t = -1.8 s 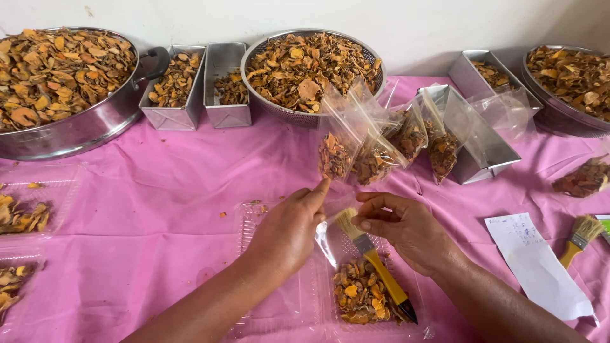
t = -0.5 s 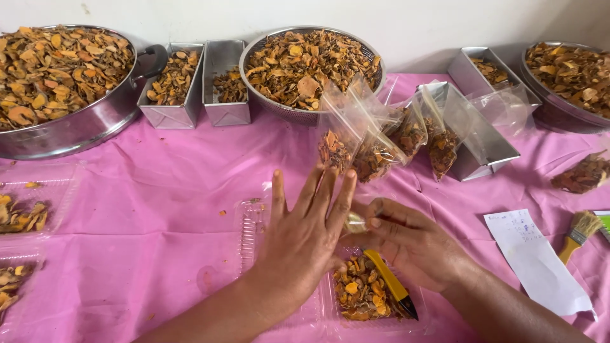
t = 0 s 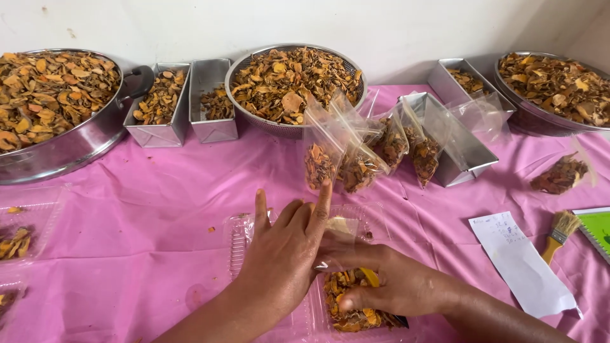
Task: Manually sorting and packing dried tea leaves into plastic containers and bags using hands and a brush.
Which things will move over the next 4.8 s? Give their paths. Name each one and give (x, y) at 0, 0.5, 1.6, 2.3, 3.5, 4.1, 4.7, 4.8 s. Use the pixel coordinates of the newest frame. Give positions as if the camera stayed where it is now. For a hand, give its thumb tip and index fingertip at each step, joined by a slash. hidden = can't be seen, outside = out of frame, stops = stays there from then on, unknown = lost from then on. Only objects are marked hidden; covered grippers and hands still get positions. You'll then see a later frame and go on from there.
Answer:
clear plastic zip bag: (329, 243) (316, 236) (295, 241) (319, 244) (321, 238) (324, 229) (329, 233) (330, 236)
yellow brush with black tip: (366, 271) (366, 271) (362, 256) (416, 230) (430, 236) stops
bunch of dried orange-brown leaves: (357, 300) (357, 300) (357, 300) (357, 300) (357, 300) (357, 294) (358, 226) (350, 231)
left hand: (305, 257)/(326, 185) (301, 266)/(303, 171) (279, 276)/(292, 178) (301, 284)/(317, 188) (309, 274)/(319, 190) (291, 258)/(315, 192) (298, 264)/(315, 190) (307, 263)/(316, 188)
right hand: (339, 304)/(307, 263) (377, 251)/(367, 237) (366, 278)/(362, 242) (394, 267)/(389, 235) (363, 302)/(345, 264) (358, 291)/(349, 283) (356, 228)/(359, 216) (353, 232)/(357, 219)

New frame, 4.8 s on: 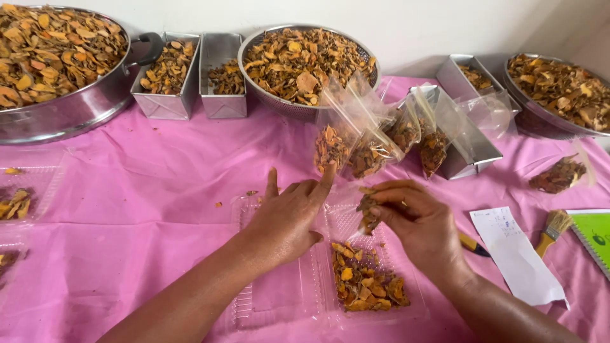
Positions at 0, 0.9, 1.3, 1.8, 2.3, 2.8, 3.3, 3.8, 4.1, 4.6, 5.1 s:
clear plastic zip bag: (341, 217) (337, 214) (334, 209) (336, 208) (337, 213) (336, 212) (339, 213) (336, 217) (335, 204) (337, 200) (331, 202)
bunch of dried orange-brown leaves: (369, 212) (328, 222) (328, 220) hidden hidden hidden hidden hidden (329, 213) (329, 213) (314, 221)
left hand: (317, 243)/(331, 170) (342, 248)/(335, 160) (357, 244)/(326, 138) (309, 236)/(325, 170) (315, 251)/(325, 163) (321, 255)/(324, 167) (321, 255)/(325, 174) (340, 251)/(338, 168) (356, 245)/(321, 142) (349, 244)/(318, 140) (317, 232)/(326, 174)
right hand: (367, 214)/(371, 202) (359, 222)/(349, 212) (358, 219)/(350, 218) (367, 296)/(341, 271) (360, 289)/(341, 259) (369, 271)/(358, 266) (376, 215)/(370, 203) (356, 194)/(336, 193) (355, 212)/(344, 207) (361, 197)/(349, 192) (383, 198)/(372, 174)

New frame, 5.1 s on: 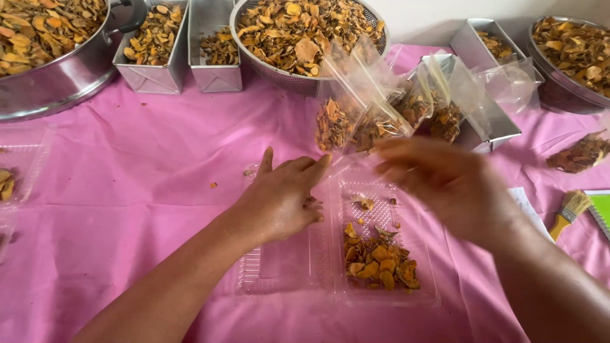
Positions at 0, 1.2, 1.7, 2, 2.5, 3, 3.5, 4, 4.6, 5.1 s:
clear plastic zip bag: (334, 183) (330, 199) (328, 202) (330, 203) (333, 203) (336, 202) (333, 204) (333, 202) (323, 208) (311, 226)
bunch of dried orange-brown leaves: (315, 204) hidden hidden hidden hidden hidden (327, 211) (327, 208) (327, 205) (310, 234)
left hand: (318, 215)/(329, 153) (315, 250)/(333, 146) (314, 251)/(335, 148) (319, 258)/(337, 153) (326, 252)/(339, 152) (335, 243)/(340, 142) (335, 248)/(343, 146) (335, 239)/(342, 139) (341, 234)/(325, 113) (324, 200)/(342, 180)
right hand: (391, 180)/(379, 154) (374, 272)/(349, 244) (386, 237)/(378, 225) (381, 206)/(368, 193) (357, 198)/(358, 176) (356, 205)/(343, 170) (369, 186)/(358, 178) (361, 191)/(357, 175) (344, 197)/(340, 195) (362, 219)/(352, 211)

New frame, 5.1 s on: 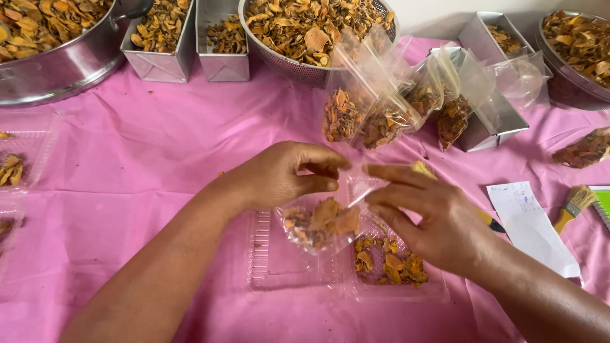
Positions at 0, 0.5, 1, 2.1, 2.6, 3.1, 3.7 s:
clear plastic zip bag: (321, 215) (328, 216) (323, 206) (323, 216) (337, 173) (343, 198) (334, 193)
bunch of dried orange-brown leaves: (320, 223) (319, 223) (319, 213) (312, 224) (335, 181) (329, 204) (323, 204)
left hand: (334, 189)/(352, 170) (336, 184)/(343, 182) (329, 179)/(341, 172) (340, 180)/(349, 179) (329, 148)/(336, 140) (340, 165)/(348, 157) (338, 160)/(345, 159)
right hand: (374, 208)/(363, 200) (367, 244)/(361, 223) (368, 253)/(343, 245) (388, 191)/(376, 171) (400, 271)/(380, 234) (385, 275)/(372, 275) (422, 188)/(423, 163)

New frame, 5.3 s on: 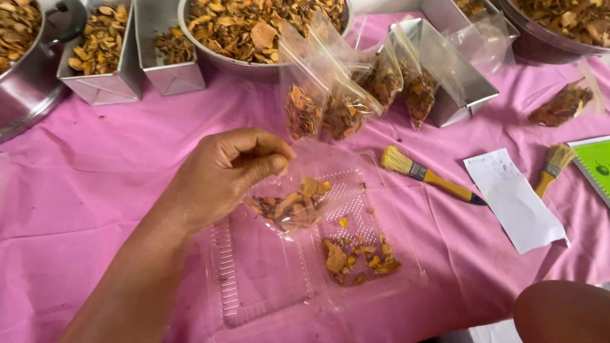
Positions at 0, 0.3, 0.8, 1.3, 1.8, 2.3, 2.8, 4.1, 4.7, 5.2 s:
clear plastic zip bag: (297, 191) (298, 194) (288, 185) (271, 175) (279, 185) (275, 185) (266, 173) (264, 169) (264, 177) (267, 174)
clear plastic clamshell container: (310, 243) (310, 243) (310, 243) (308, 251) (305, 258) (305, 258) (295, 231) (301, 215) (291, 220) (291, 220)
bunch of dried orange-brown leaves: (291, 205) (291, 208) (281, 195) (264, 189) (271, 199) (268, 200) (257, 187) (254, 185) (257, 191) (258, 188)
left hand: (286, 166)/(294, 157) (282, 165)/(290, 158) (271, 158)/(279, 149) (257, 155)/(266, 143) (275, 162)/(284, 159) (272, 163)/(284, 156) (256, 146)/(264, 141) (249, 144)/(257, 138) (262, 156)/(269, 146) (264, 151)/(271, 145)

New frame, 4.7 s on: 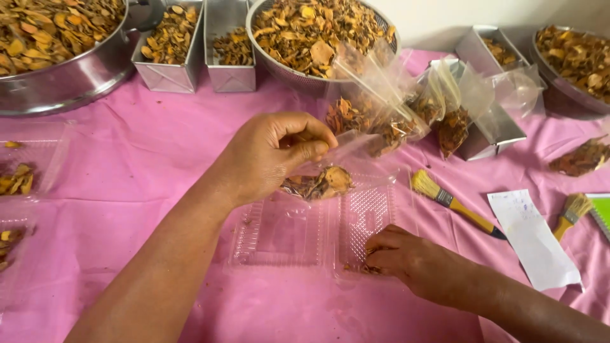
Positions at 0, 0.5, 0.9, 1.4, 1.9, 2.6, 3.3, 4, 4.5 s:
left hand: (328, 153)/(336, 145) (328, 149)/(336, 145) (328, 147)/(335, 146) (326, 145)/(331, 142) (319, 142)/(327, 138) stops
right hand: (380, 261)/(364, 268) (410, 190)/(409, 173) (350, 151)/(351, 137) (381, 161)/(371, 145) (415, 263)/(358, 263) (394, 254)/(364, 259) (397, 204)/(391, 190) unknown

